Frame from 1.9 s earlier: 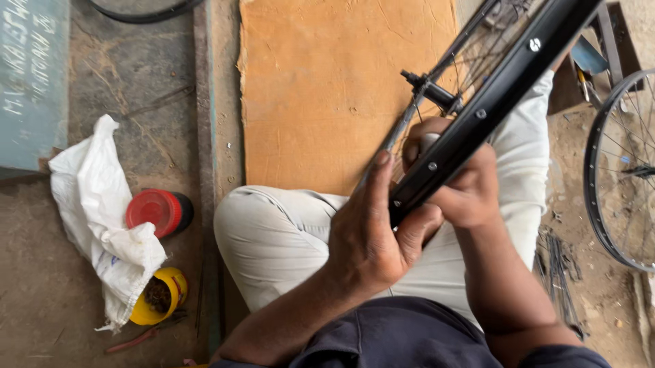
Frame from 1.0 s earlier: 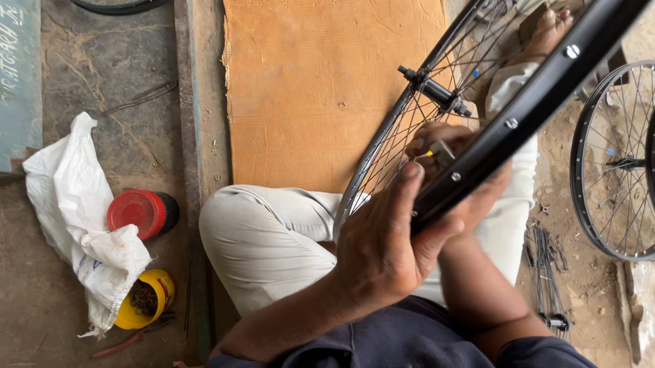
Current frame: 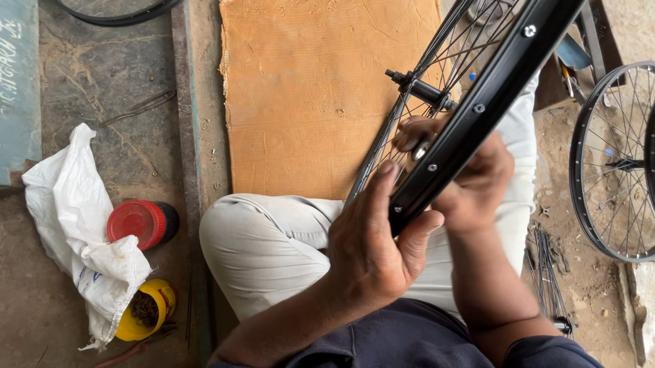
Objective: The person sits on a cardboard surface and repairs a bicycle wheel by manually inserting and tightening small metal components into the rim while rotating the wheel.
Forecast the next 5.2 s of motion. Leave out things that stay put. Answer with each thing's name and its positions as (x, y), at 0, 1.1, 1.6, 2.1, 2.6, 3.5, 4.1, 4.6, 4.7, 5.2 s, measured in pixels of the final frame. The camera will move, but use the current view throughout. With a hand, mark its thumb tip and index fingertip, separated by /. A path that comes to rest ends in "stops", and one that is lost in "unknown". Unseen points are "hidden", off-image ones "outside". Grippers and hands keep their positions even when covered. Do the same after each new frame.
black spoked bicycle wheel: (445, 100) (478, 90) (447, 101) (436, 110) (439, 112) (398, 105) (405, 88) (410, 98) (429, 105) (426, 97)
small metal spoke wrench: (420, 150) (408, 170) (419, 157) (430, 145) (420, 164) (400, 147) (389, 138) (376, 134) (373, 133) (392, 130)
left hand: (439, 222)/(385, 169) (395, 194)/(391, 160) (430, 195)/(374, 144) (443, 213)/(384, 151) (451, 216)/(390, 152) (394, 185)/(338, 139) (373, 184)/(368, 144) (377, 193)/(369, 148) (392, 198)/(387, 152) (399, 191)/(396, 147)
right hand: (419, 180)/(423, 145) (380, 167)/(384, 141) (415, 176)/(425, 145) (415, 153)/(425, 127) (472, 163)/(436, 157) (383, 161)/(403, 109) (387, 150)/(403, 106) (385, 138)/(355, 130) (364, 145)/(362, 129) (392, 155)/(391, 118)

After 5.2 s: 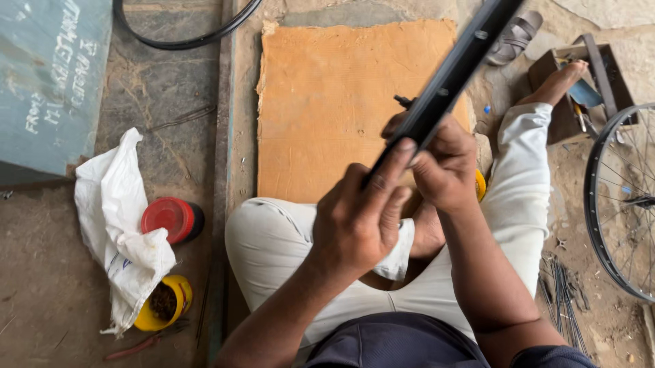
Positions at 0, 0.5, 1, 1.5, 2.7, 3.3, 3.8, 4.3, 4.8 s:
black spoked bicycle wheel: (435, 102) (452, 105) (445, 112) (457, 118) (467, 120) (474, 117) (462, 119) (469, 112) (464, 101)
small metal spoke wrench: (404, 134) (421, 132) (413, 144) (428, 154) (448, 158) (451, 155) (445, 170) (410, 160) (427, 159)
left hand: (407, 187)/(406, 145) (424, 201)/(423, 153) (423, 203)/(387, 148) (433, 209)/(386, 146) (453, 225)/(411, 162) (450, 215)/(437, 178) (418, 199)/(417, 168) (394, 181)/(396, 148) (427, 180)/(427, 143)
right hand: (403, 156)/(404, 124) (395, 147)/(400, 114) (409, 156)/(409, 136) (458, 169)/(433, 146) (499, 163)/(458, 129) (433, 169)/(468, 142) (455, 172)/(481, 137) (396, 171)/(394, 140) (400, 143)/(406, 123)

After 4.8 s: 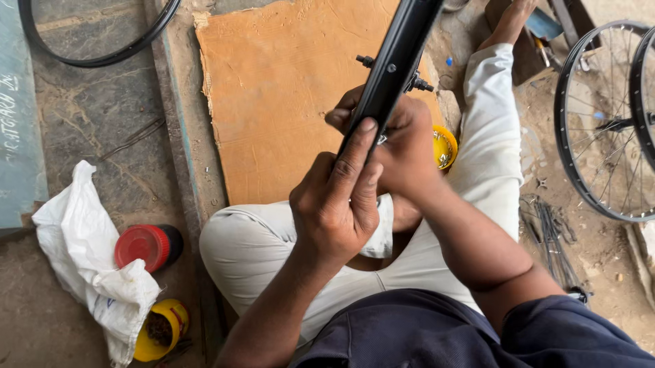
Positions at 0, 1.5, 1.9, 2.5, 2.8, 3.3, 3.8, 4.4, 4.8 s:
black spoked bicycle wheel: (394, 74) (387, 64) (413, 69) (409, 72) (407, 76) (429, 67) (421, 73) (436, 70) (437, 80)
small metal spoke wrench: (381, 139) (417, 103) (331, 118) (345, 132) (352, 139) (381, 133) (381, 134) (382, 135) (382, 145)
left hand: (376, 162)/(366, 125) (351, 163)/(341, 125) (341, 153)/(332, 114) (353, 159)/(345, 118) (358, 159)/(351, 118) (378, 175)/(374, 135) (384, 179)/(379, 136) (384, 174)/(382, 133) (377, 182)/(376, 141)
right hand: (351, 128)/(353, 106) (403, 119)/(411, 100) (338, 107)/(317, 124) (355, 139)/(344, 92) (350, 155)/(342, 113) (355, 150)/(348, 119) (364, 136)/(380, 130) (361, 155)/(344, 129) (371, 165)/(353, 130)

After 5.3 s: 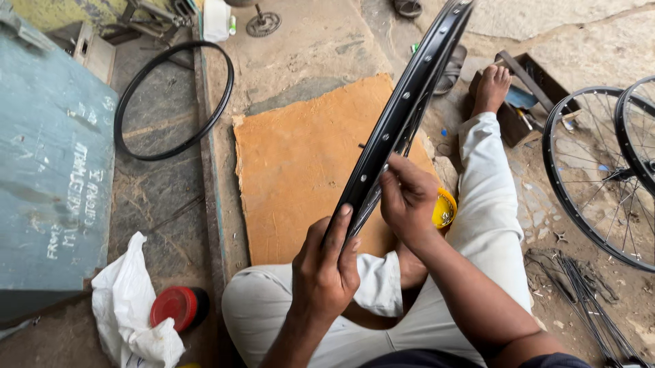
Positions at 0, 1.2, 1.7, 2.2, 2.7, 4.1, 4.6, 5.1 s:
black spoked bicycle wheel: (394, 143) (378, 144) (390, 134) (381, 143) (376, 145) (376, 138) (392, 129) (391, 141)
small metal spoke wrench: hidden (344, 194) (365, 183) (349, 190) hidden (376, 182) (374, 166) (366, 184)
left hand: (355, 237)/(342, 205) (335, 223)/(326, 190) (358, 211)/(351, 177) (339, 219)/(332, 189) (355, 220)/(347, 189) (367, 220)/(354, 187) (359, 213)/(349, 181) (345, 218)/(334, 185)
right hand: (383, 176)/(376, 166) (351, 212)/(347, 190) (359, 205)/(352, 176) (354, 201)/(337, 187) (348, 211)/(346, 185) (363, 182)/(368, 156) (347, 183)/(355, 165) (372, 179)/(371, 167)

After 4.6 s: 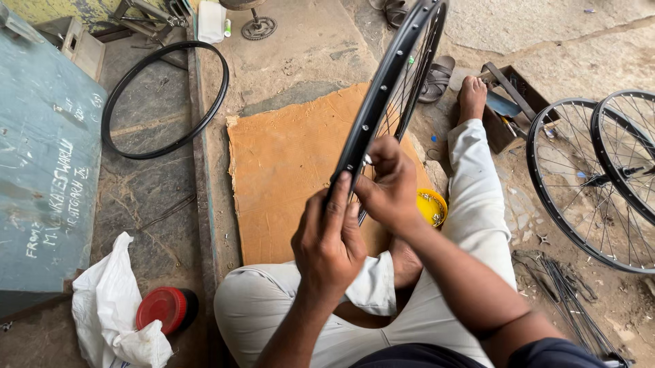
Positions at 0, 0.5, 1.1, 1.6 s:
black spoked bicycle wheel: (387, 123) (386, 135) (375, 139) (380, 134)
small metal spoke wrench: (367, 160) (359, 178) (350, 175) (343, 173)
left hand: (352, 205)/(344, 172) (338, 208)/(329, 175) (326, 201)/(317, 169) (332, 199)/(324, 167)
right hand: (341, 177)/(349, 160) (366, 172)/(365, 161) (331, 163)/(319, 163) (337, 189)/(333, 165)

